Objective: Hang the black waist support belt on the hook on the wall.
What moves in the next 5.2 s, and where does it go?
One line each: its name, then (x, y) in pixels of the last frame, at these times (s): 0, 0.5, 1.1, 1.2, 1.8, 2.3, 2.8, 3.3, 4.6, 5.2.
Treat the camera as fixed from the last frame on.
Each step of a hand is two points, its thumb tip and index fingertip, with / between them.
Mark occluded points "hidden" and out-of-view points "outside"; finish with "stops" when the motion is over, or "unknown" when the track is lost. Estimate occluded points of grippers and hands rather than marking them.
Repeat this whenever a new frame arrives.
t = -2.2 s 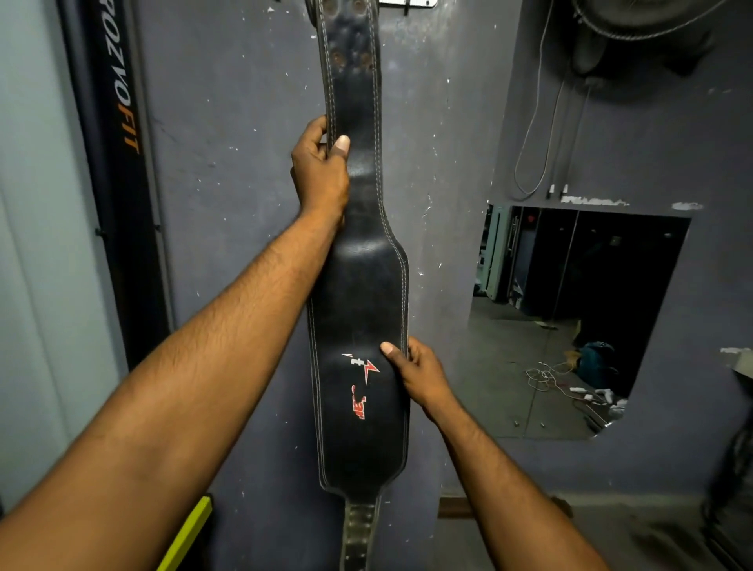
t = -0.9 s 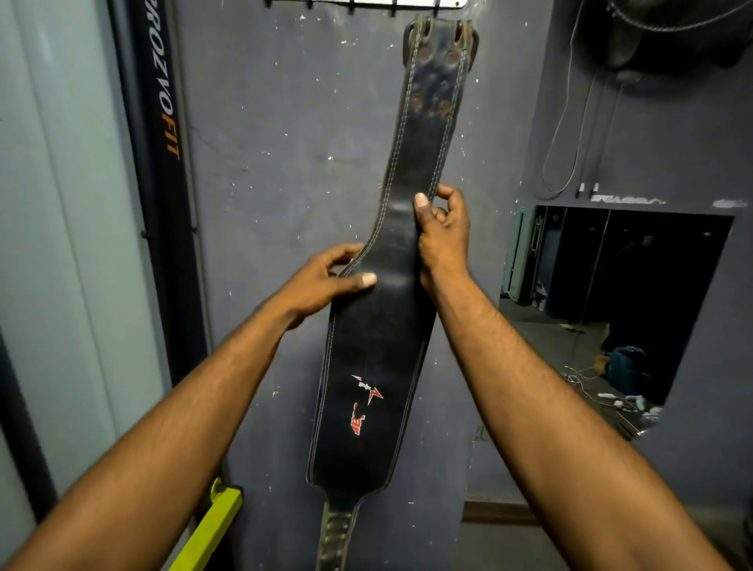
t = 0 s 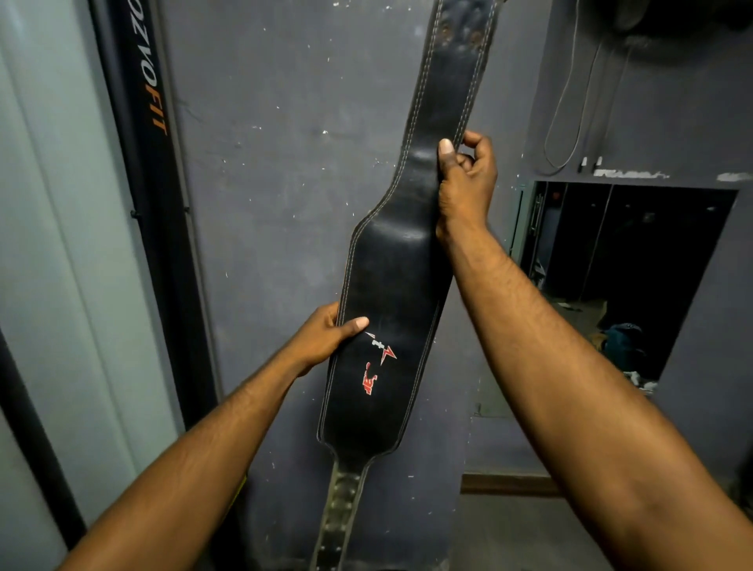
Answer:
wide black leather belt with red logo: (386, 318) (390, 322) (385, 337) (380, 342) (382, 384) (390, 342) (410, 254) (411, 220) (416, 231) (421, 235)
left hand: (367, 319)/(368, 308) (359, 348)/(364, 331) (373, 260)/(367, 279) (375, 162)/(374, 190) (382, 123)/(380, 137) (403, 101)/(406, 92) (423, 15)/(424, 2) outside (410, 156)/(407, 149) (403, 223)/(396, 217)
right hand: (443, 149)/(453, 139) (434, 154)/(444, 144) (421, 174)/(429, 166) (410, 186)/(418, 177) (394, 133)/(409, 114) (413, 107)/(429, 82) (437, 18)/outside outside (426, 150)/(431, 152) (424, 218)/(434, 215)

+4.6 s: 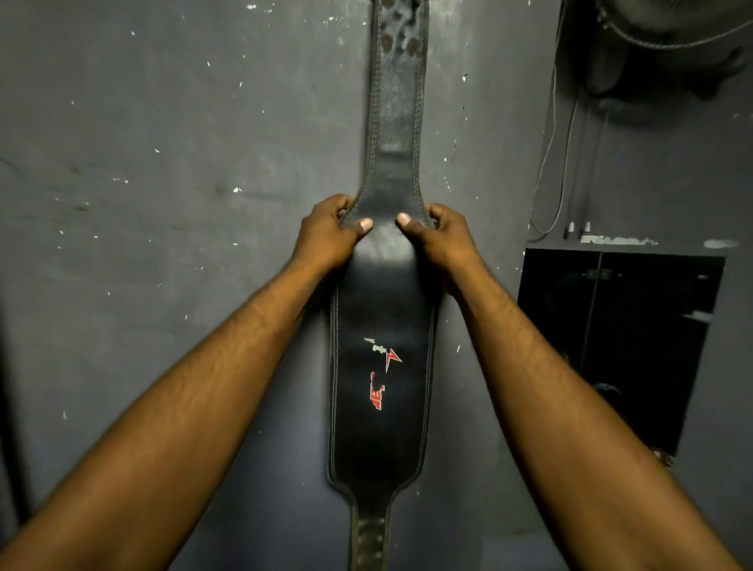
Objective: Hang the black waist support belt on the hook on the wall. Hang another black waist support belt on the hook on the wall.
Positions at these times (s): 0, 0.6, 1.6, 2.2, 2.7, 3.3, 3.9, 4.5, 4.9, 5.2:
left hand: (372, 225)/(367, 215) (364, 327)/(353, 315) (327, 536)/(305, 534) outside outside outside outside outside outside outside
right hand: (397, 217)/(403, 219) (397, 316)/(410, 307) (391, 541)/(433, 510) outside outside outside outside outside outside outside

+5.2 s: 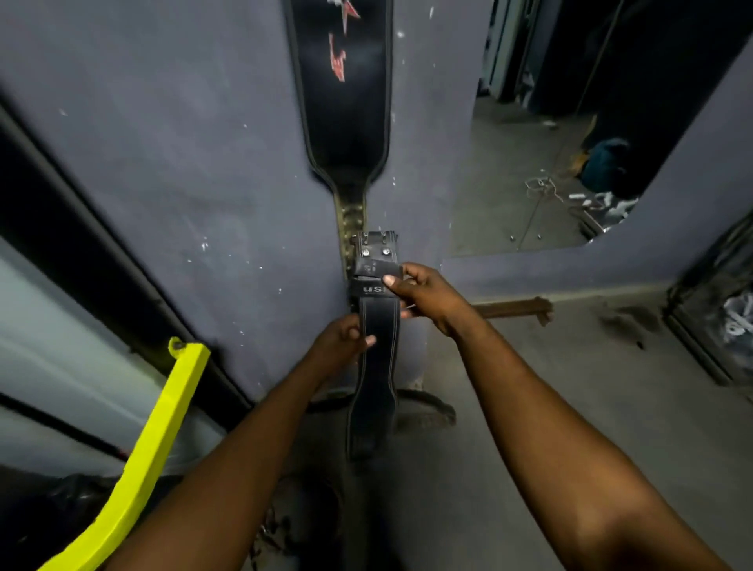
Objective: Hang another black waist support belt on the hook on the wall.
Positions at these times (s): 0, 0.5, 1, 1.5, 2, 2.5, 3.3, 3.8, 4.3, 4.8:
black USI leather belt: (372, 418) (336, 350) (330, 257) (312, 207) (303, 150) (286, 96) (278, 123) (269, 88) (289, 55) (292, 38)
left hand: (376, 339)/(375, 331) (299, 178)/(288, 131) outside outside outside outside outside outside (233, 66)/(233, 1) (244, 146)/(254, 108)
right hand: (386, 278)/(383, 276) (309, 80)/(309, 19) outside/(282, 40) (248, 45)/(253, 71) (283, 97)/(287, 67) (265, 100)/(280, 85) outside outside outside outside

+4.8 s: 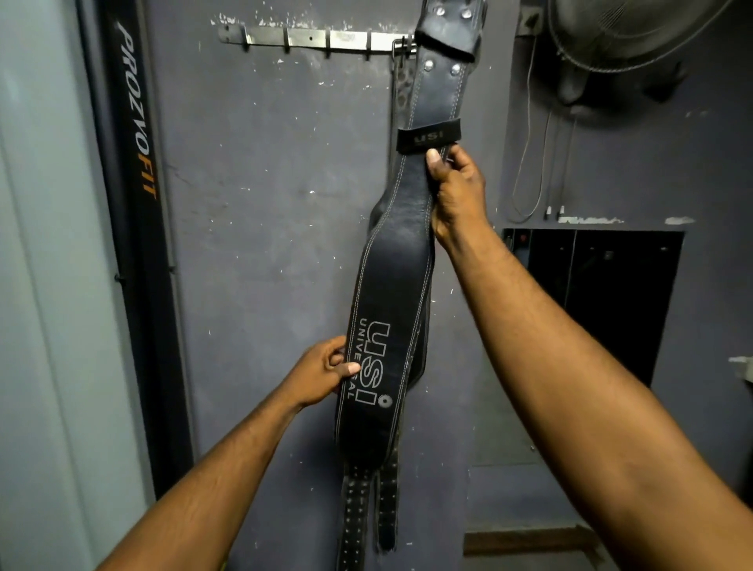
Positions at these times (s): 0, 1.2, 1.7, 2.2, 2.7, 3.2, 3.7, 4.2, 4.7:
black USI leather belt: (386, 312) (345, 430) (329, 379) (361, 289) (365, 272) (366, 274) (362, 273) stops
left hand: (356, 367)/(365, 347) (346, 170)/(333, 161) (343, 169)/(344, 160) (353, 97)/(354, 73) (353, 75)/(361, 73) (356, 154)/(356, 148) (360, 210)/(358, 205) (350, 235)/(348, 227) (347, 312)/(345, 307)
right hand: (425, 164)/(426, 148) (363, 161)/(369, 156) (357, 167)/(372, 146) (375, 91)/(385, 75) (371, 65)/(375, 67) (368, 149)/(381, 133) (364, 210)/(370, 206) (359, 249)/(366, 256) (353, 316)/(365, 313)

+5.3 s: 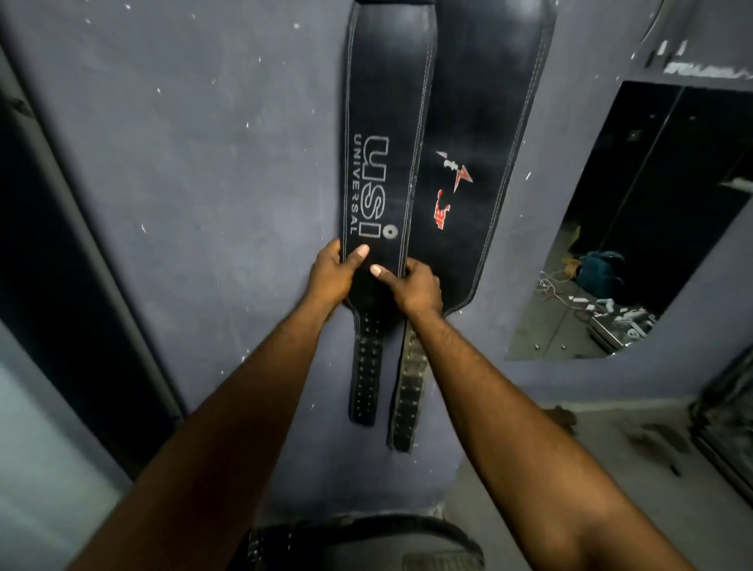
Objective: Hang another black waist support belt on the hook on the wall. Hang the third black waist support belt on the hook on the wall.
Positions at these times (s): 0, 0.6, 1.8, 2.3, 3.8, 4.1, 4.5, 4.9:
black USI leather belt: (384, 135) (380, 315) stops
black USI leather belt: (376, 526) (376, 526) (378, 553) (378, 559) outside outside (405, 566) (442, 492)
left hand: (369, 246)/(362, 243) (327, 479)/(326, 487) (357, 552)/(355, 556) (357, 560)/(351, 569) (371, 484)/(369, 480) (397, 457)/(388, 432) (409, 274)/(410, 257) (490, 23)/outside
right hand: (370, 264)/(384, 266) (362, 468)/(364, 480) (395, 566)/(397, 554) (393, 561)/(390, 552) (393, 504)/(391, 525) (416, 405)/(411, 400) (426, 298)/(417, 273) outside

